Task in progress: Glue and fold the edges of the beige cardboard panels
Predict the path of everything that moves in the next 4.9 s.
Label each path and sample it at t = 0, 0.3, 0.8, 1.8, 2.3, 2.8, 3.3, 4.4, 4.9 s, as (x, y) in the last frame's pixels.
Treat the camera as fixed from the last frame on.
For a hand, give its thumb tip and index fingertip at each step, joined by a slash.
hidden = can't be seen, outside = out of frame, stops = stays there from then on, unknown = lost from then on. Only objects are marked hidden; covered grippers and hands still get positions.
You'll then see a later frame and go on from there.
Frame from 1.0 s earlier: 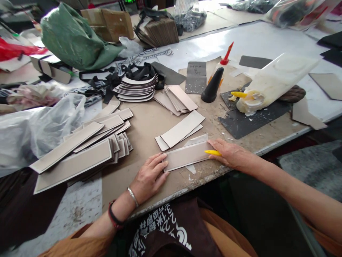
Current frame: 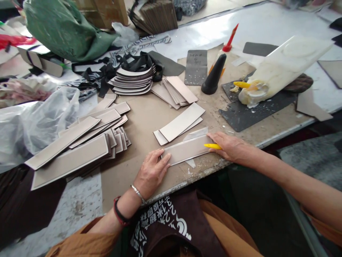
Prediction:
yellow-handled glue brush: (219, 147) (222, 146) (222, 150) (212, 145) (211, 146) (210, 145) (210, 146) (229, 158) (242, 139)
left hand: (167, 164)/(171, 156) (167, 164)/(172, 157) (167, 164)/(172, 157) (167, 164)/(172, 157) (165, 164)/(174, 157) (169, 164)/(175, 157) (179, 160)/(187, 153) (184, 156)/(184, 144) (192, 157)/(189, 154)
right hand: (210, 148)/(206, 136) (212, 148)/(208, 133) (211, 151)/(208, 137) (204, 152)/(201, 142) (204, 152)/(201, 142) (204, 151)/(201, 141) (203, 152)/(201, 142) (222, 155)/(205, 147) (220, 130)/(218, 136)

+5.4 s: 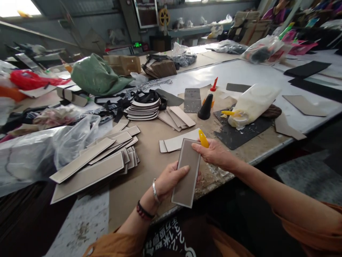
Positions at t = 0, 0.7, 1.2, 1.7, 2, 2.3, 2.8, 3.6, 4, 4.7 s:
beige cardboard panel with folded edges: (186, 173) (172, 153) (167, 157) (167, 149) (143, 136) (149, 133) stops
yellow-handled glue brush: (206, 146) (192, 176) (187, 175) (188, 155) (200, 134) (214, 135) (276, 118) (261, 156) (267, 164) (205, 168)
left hand: (192, 167)/(193, 166) (170, 148)/(171, 146) (161, 147)/(164, 146) (153, 136)/(154, 135) (142, 133)/(145, 131) (174, 147)/(166, 137) (180, 159)/(174, 149) (227, 171)/(222, 173) (227, 178)/(225, 182) (184, 163)/(177, 147)
right hand: (191, 144)/(194, 149) (173, 174)/(184, 185) (168, 178)/(173, 176) (175, 162)/(178, 161) (188, 136)/(195, 142) (206, 122)/(206, 134) (290, 100)/(275, 115) (281, 140)/(259, 149) (288, 149)/(263, 157) (205, 168)/(197, 163)

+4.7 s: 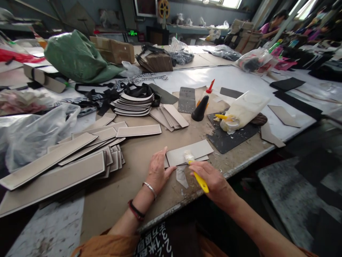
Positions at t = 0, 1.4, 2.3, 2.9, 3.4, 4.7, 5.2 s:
yellow-handled glue brush: (197, 173) (212, 148) (214, 168) (235, 183) (294, 223) (311, 243) (282, 238)
left hand: (174, 166)/(168, 148) (175, 166)/(167, 150) (172, 164)/(165, 149) (175, 167)/(166, 150) (258, 216)/(245, 210) (260, 197)/(258, 197) (250, 204)/(248, 204)
right hand: (196, 173)/(188, 168) (209, 147)/(207, 145) (222, 163)/(220, 165) (243, 177)/(243, 182) (316, 228)/(295, 219) (311, 245)/(304, 232) (276, 238)/(279, 227)

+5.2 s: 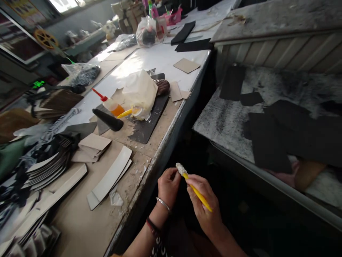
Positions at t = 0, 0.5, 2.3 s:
yellow-handled glue brush: (192, 187) (189, 156) (205, 144)
left hand: (181, 171)/(183, 171) (188, 158)/(190, 157) (189, 158)/(189, 160)
right hand: (192, 190)/(186, 181) (180, 158)/(173, 153) (208, 143)/(205, 146)

